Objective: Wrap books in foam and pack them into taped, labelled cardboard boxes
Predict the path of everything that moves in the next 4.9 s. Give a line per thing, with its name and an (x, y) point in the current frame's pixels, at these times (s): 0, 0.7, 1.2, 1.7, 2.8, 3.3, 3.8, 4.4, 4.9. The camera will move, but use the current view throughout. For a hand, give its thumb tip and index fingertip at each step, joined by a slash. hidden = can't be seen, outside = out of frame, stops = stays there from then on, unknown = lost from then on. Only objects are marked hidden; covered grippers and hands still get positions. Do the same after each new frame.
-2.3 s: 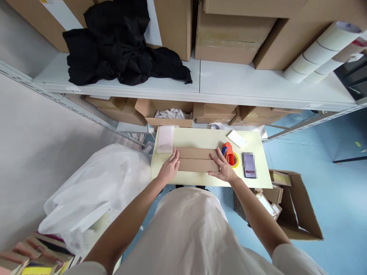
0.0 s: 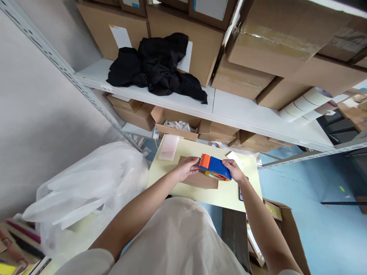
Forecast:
small brown cardboard box: (198, 174) (198, 174) (198, 174) (198, 174) (203, 173) (206, 171) (205, 170) stops
blue and orange tape dispenser: (215, 167) (216, 168) (213, 170) (208, 169) (219, 171) (236, 181) (235, 181) (230, 180) (231, 175)
left hand: (200, 158)/(200, 161) (194, 156)/(200, 162) (185, 159)/(182, 160) (179, 163)/(178, 165) (185, 182)/(194, 154) (186, 182)/(194, 157) (218, 190)/(222, 168) (212, 190)/(218, 177) (219, 192)/(224, 170)
right hand: (222, 161)/(225, 171) (223, 162)/(227, 171) (219, 164)/(224, 173) (211, 163)/(219, 172) (222, 166)/(232, 174) (239, 178)/(245, 184) (239, 178)/(246, 184) (228, 173)/(230, 174) (233, 174)/(236, 179)

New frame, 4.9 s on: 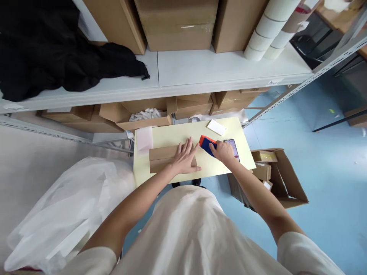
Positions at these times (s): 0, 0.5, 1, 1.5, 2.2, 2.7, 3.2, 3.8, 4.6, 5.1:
blue and orange tape dispenser: (209, 146) (212, 152) stops
left hand: (198, 169)/(198, 145) (157, 170)/(148, 156) (157, 167)/(150, 153) (160, 157)/(158, 151) (154, 168)/(155, 165) (152, 156)/(148, 164) (150, 157)/(149, 152) (159, 170)/(157, 151) (160, 170)/(158, 148) (164, 174)/(157, 148)
right hand: (210, 145)/(216, 148) (208, 160)/(210, 156) (191, 160)/(192, 148) (186, 151)/(188, 146) (194, 160)/(193, 159) (196, 151)/(198, 154) unknown

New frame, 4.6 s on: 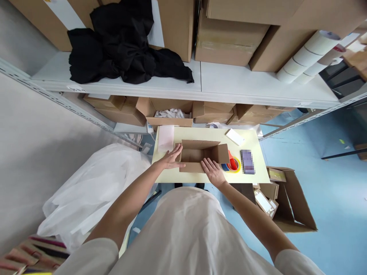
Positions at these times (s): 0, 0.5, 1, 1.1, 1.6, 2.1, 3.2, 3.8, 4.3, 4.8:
pinkish foam-wrapped book: (166, 138) (166, 138) (166, 138) (166, 138) (166, 138) (165, 136) (199, 141) (205, 159) (204, 153) (204, 153)
left hand: (184, 167)/(183, 147) (185, 171)/(182, 146) (185, 171)/(182, 147) (185, 171)/(182, 147) (183, 168)/(176, 148) (168, 145)/(160, 142) (178, 145)/(181, 140) (193, 157)/(196, 150) (172, 155)/(170, 151) (181, 183)/(186, 158)
right hand: (207, 171)/(200, 163) (203, 143)/(205, 140) (200, 136)/(204, 141) (200, 137)/(203, 141) (209, 166)/(213, 149) (207, 165)/(211, 147) (227, 161)/(229, 151) (227, 161)/(227, 153) (224, 160)/(224, 154) (218, 178)/(211, 160)

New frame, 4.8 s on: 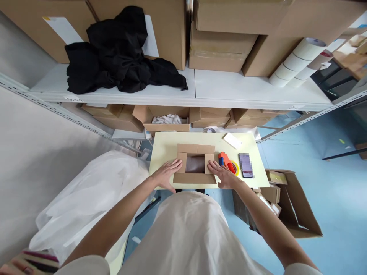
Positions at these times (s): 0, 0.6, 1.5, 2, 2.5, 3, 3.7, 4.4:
small brown cardboard box: (195, 164) (194, 156) (195, 160) (196, 159) (196, 161) (195, 162) stops
blue and orange tape dispenser: (228, 164) (228, 164) (228, 164) (228, 163) (229, 154) (208, 156) (205, 157) (201, 160)
left hand: (178, 190)/(183, 164) (181, 165)/(177, 159) (190, 168)/(192, 157) (192, 171)/(192, 156) (191, 173)/(192, 159) (192, 167)/(189, 155) (188, 157)/(189, 162) (174, 162)/(176, 165)
right hand: (216, 184)/(208, 165) (211, 163)/(211, 151) (210, 164)/(205, 156) (222, 170)/(224, 165) (236, 151)/(238, 160) (211, 150)/(218, 156) (207, 153)/(218, 157) (202, 154)/(211, 160)

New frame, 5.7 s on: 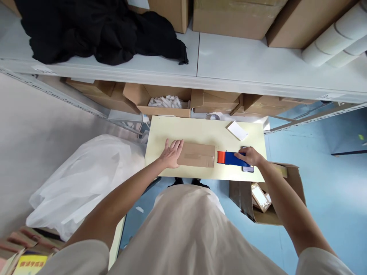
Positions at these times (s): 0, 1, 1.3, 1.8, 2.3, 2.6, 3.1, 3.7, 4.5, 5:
small brown cardboard box: (195, 154) (188, 151) (186, 151) (188, 151) (185, 151) (186, 150) (187, 149) (193, 143) (204, 151) (204, 151)
blue and orange tape dispenser: (232, 158) (229, 159) (213, 157) (227, 155) (228, 156) (227, 156) (227, 156) (227, 156) (229, 165) (226, 174)
left hand: (180, 164)/(185, 141) (207, 167)/(208, 146) (202, 164)/(207, 155) (192, 154)/(189, 137) (172, 162)/(167, 145) (172, 158)/(169, 146) (174, 140)/(172, 140) (202, 151)/(203, 134) (228, 150)/(221, 152) (214, 148)/(209, 146)
right hand: (234, 154)/(243, 160) (229, 154)/(236, 160) (212, 150)/(216, 152) (229, 157)/(231, 159) (211, 165)/(220, 151) (201, 160)/(205, 149) (206, 140)/(204, 146) (217, 162)/(223, 158) (234, 171)/(229, 174) (229, 175)/(222, 181)

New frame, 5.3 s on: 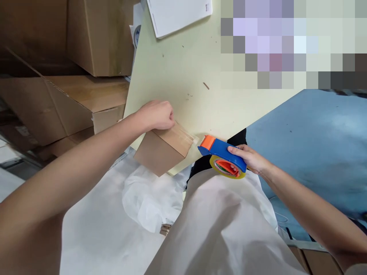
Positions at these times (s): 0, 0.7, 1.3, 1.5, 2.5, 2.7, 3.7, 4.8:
small brown cardboard box: (163, 147) (158, 148) (154, 151) (151, 152) (135, 146) (133, 146) (130, 158) (136, 163)
blue and orange tape dispenser: (224, 157) (205, 148) (196, 141) (196, 142) (184, 125) (204, 142) (186, 124) (163, 119)
left hand: (174, 120)/(168, 122) (158, 121)/(151, 120) (155, 125)/(146, 117) (156, 136)/(153, 115) (142, 120)/(132, 102) (142, 121)/(131, 101) (146, 139)/(124, 123) (153, 146)/(121, 124)
right hand: (227, 149)/(226, 159) (210, 140)/(206, 147) (199, 129)/(195, 133) (199, 129)/(195, 133) (184, 108)/(181, 117) (204, 129)/(200, 134) (185, 108)/(180, 124) (156, 105)/(158, 118)

